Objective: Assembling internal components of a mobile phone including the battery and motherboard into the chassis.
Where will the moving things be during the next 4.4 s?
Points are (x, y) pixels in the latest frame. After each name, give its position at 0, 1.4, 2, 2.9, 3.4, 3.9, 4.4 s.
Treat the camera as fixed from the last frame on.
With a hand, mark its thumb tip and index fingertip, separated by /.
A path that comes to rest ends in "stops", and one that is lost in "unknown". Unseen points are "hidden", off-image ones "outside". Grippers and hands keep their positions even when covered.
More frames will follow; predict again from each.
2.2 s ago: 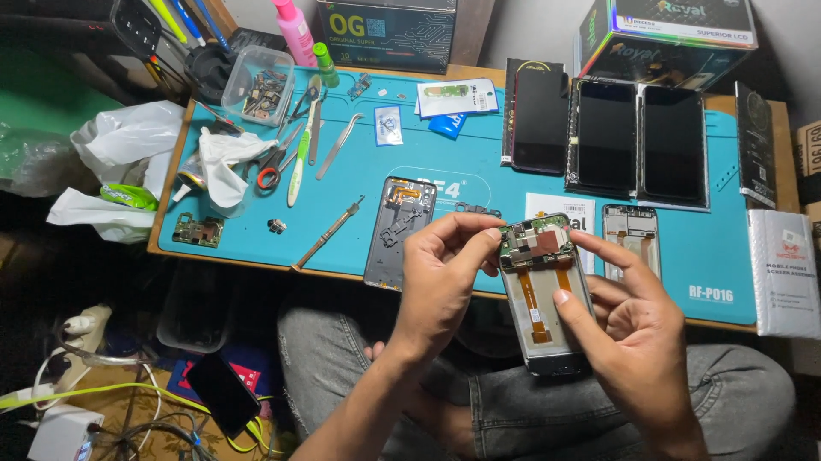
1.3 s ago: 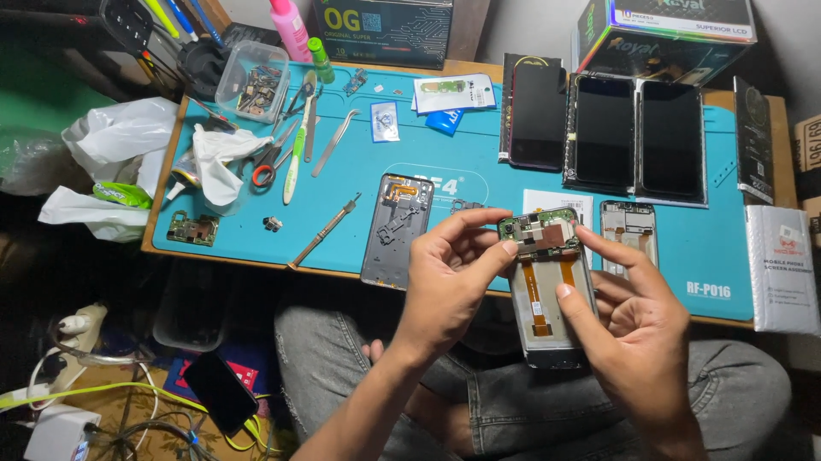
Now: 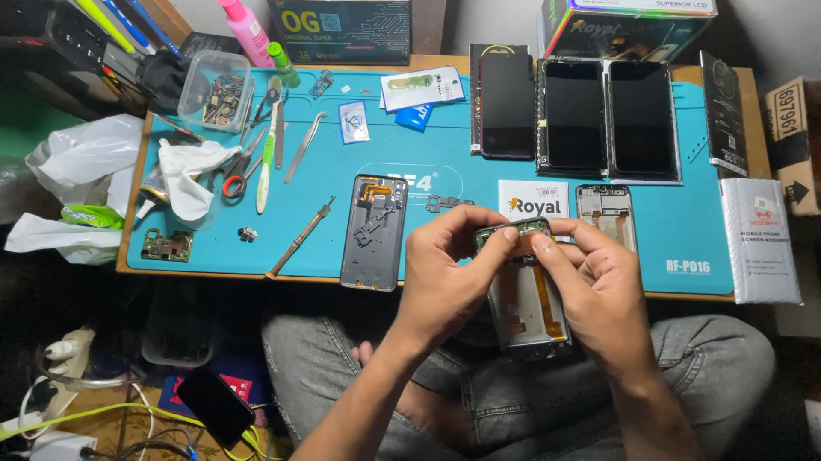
open phone chassis with green motherboard: (523, 287) (523, 287) (524, 285) (538, 269) stops
left hand: (511, 233)/(510, 229) (508, 234)/(503, 227) (510, 233)/(508, 227) (524, 219)/(519, 209) (527, 216)/(523, 207) stops
right hand: (539, 240)/(524, 228) (525, 272)/(524, 220) (514, 266)/(524, 222) (522, 250)/(535, 210) stops

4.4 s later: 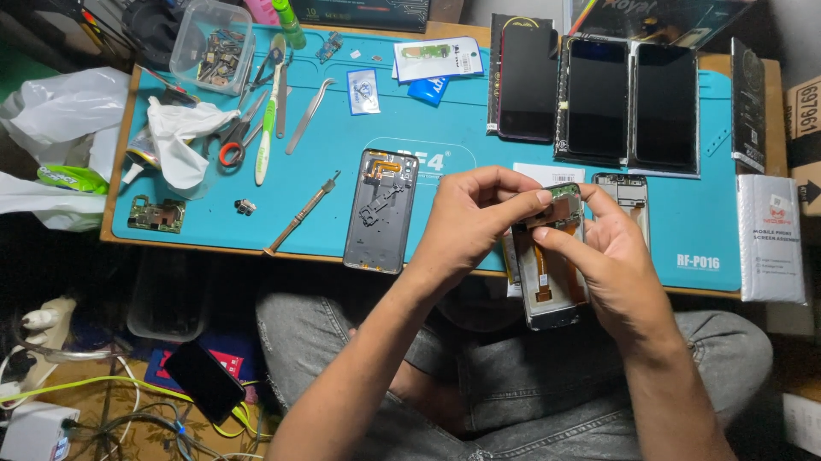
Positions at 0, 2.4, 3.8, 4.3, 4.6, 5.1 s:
open phone chassis with green motherboard: (550, 256) (557, 251) (563, 260) (547, 269) (525, 272) (525, 270)
left hand: (549, 200)/(544, 192) (382, 413)/(400, 382) outside/(713, 458) (537, 225)/(537, 218) (523, 224)/(521, 214) (523, 224)/(521, 214)
right hand: (534, 237)/(546, 194) (574, 218)/(576, 187) (575, 226)/(577, 198) (555, 240)/(557, 204) (574, 237)/(546, 205) (574, 234)/(549, 204)

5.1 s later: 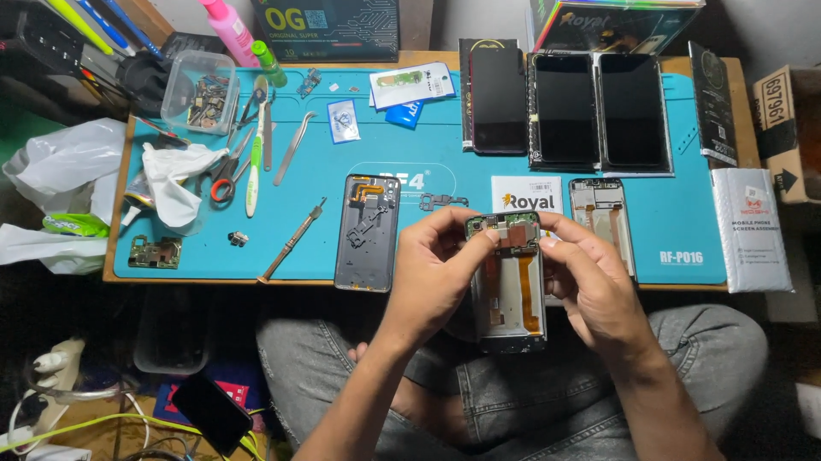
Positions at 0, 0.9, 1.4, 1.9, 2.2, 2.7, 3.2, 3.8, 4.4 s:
open phone chassis with green motherboard: (507, 282) (508, 279) (509, 273) (510, 275) (508, 278) (505, 281) (512, 277) (632, 245) (604, 247)
silver phone battery with yellow edges: hidden hidden hidden hidden hidden hidden hidden (526, 255) (521, 233)
left hand: (497, 239)/(496, 229) (498, 238)/(497, 228) (500, 237)/(501, 227) (502, 239)/(502, 229) (496, 237)/(495, 229) (496, 236)/(494, 229) (507, 237)/(500, 231) (514, 261)/(497, 238) (505, 234)/(512, 225)
right hand: (550, 244)/(526, 216) (544, 244)/(521, 213) (546, 243)/(526, 215) (542, 242)/(522, 217) (550, 245)/(527, 216) (538, 250)/(520, 216) (526, 240)/(518, 220) (675, 217)/(671, 198) (648, 226)/(642, 209)

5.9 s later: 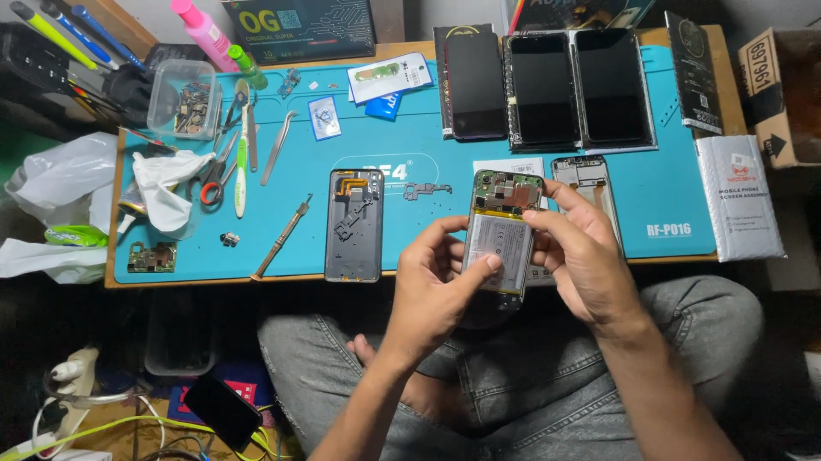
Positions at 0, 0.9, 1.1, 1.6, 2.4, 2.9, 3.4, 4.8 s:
open phone chassis with green motherboard: (500, 239) (498, 234) (500, 233) (492, 225) (489, 228) (490, 228) (497, 235) (510, 238)
silver phone battery with yellow edges: (498, 252) (498, 246) (500, 243) (491, 234) (489, 237) (490, 238) (498, 249) (511, 247)
small black motherboard cover bracket: (427, 191) (427, 191) (427, 191) (421, 186) (470, 174) (474, 175) (488, 180) (510, 183)
slim bronze screwdriver: (282, 237) (282, 237) (282, 237) (282, 237) (282, 237) (282, 237) (282, 237) (303, 231)
left hand: (499, 262)/(481, 226) (498, 256)/(476, 223) (443, 219)/(438, 203) (400, 195)/(400, 186) (445, 179)/(451, 170) (445, 180)/(446, 169) (470, 188)/(476, 180) (311, 236)/(304, 225)
right hand: (521, 210)/(517, 186) (502, 231)/(509, 181) (503, 230)/(509, 187) (493, 222)/(502, 168) (489, 224)/(497, 170) (490, 228)/(497, 173) (508, 203)/(507, 175) (541, 186)/(529, 190)

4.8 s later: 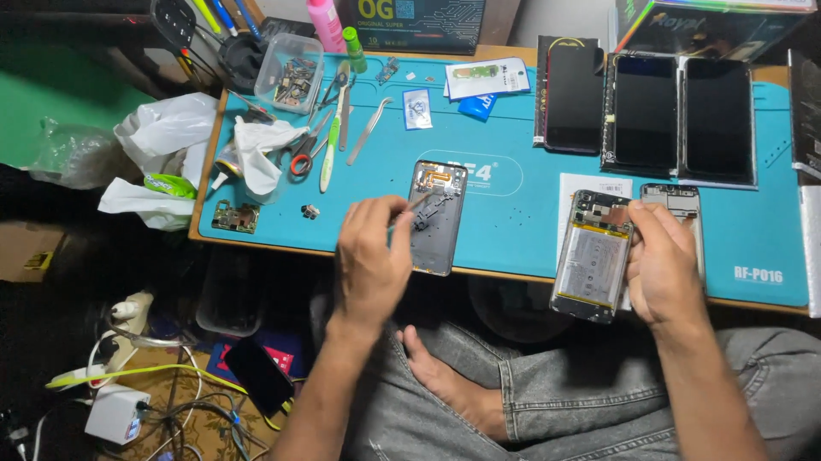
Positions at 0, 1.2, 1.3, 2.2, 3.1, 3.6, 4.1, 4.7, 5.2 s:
small black motherboard cover bracket: (602, 201) (589, 201) (583, 205) hidden (588, 193) stops
slim bronze screwdriver: (402, 214) (486, 235) (496, 227) (533, 202) (554, 224) (557, 225) (554, 224) (551, 230) (549, 235)
left hand: (409, 220)/(406, 209) (485, 240)/(491, 234) (501, 230)/(505, 225) (574, 206)/(566, 213) (564, 216)/(572, 210) (570, 221)/(578, 212) (565, 217)/(575, 210) (560, 227)/(570, 222) (559, 230)/(568, 227)
right hand: (638, 209)/(623, 211) (627, 201)/(615, 214) (621, 202)/(610, 214) (587, 227)/(583, 212) (592, 199)/(590, 192) (592, 204)/(591, 198) (589, 207)/(589, 201) (601, 201)/(595, 196) (601, 206)/(593, 204)

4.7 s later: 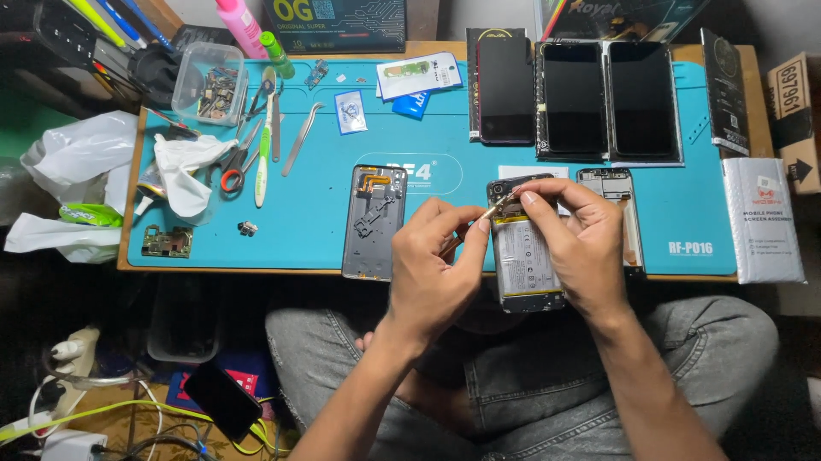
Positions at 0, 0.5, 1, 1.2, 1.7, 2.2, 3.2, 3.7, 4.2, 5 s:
open phone chassis with green motherboard: (526, 243) (525, 244) (525, 245) (525, 245) (526, 250) (520, 259) (551, 233) (553, 229) (556, 218) (556, 225)
silver phone battery with yellow edges: (526, 257) (526, 258) (526, 260) (526, 259) (527, 263) (521, 273) (547, 246) (550, 241) (553, 229) (552, 238)
small black motherboard cover bracket: (514, 183) (514, 184) (514, 184) (514, 184) (514, 189) (517, 199) (544, 176) (546, 171) (549, 158) (555, 164)
slim bronze screwdriver: (475, 227) (473, 232) (473, 232) (473, 232) (470, 229) (458, 203) (484, 225) hidden hidden hidden
left hand: (482, 223)/(491, 217) (482, 226)/(490, 223) (481, 226)/(490, 222) (481, 225)/(490, 221) (478, 225)/(487, 219) (496, 204)/(492, 213) (497, 217)/(504, 209) (517, 199)/(499, 214) (511, 201)/(500, 201) (515, 202)/(505, 207)
right hand: (523, 193)/(518, 188) (523, 197)/(516, 196) (523, 199)/(516, 197) (524, 198)/(514, 197) (523, 200)/(511, 199) (513, 211)/(522, 164) (558, 181)/(545, 177) (558, 174)/(547, 171) (553, 167)/(551, 159) (552, 175)/(547, 166)

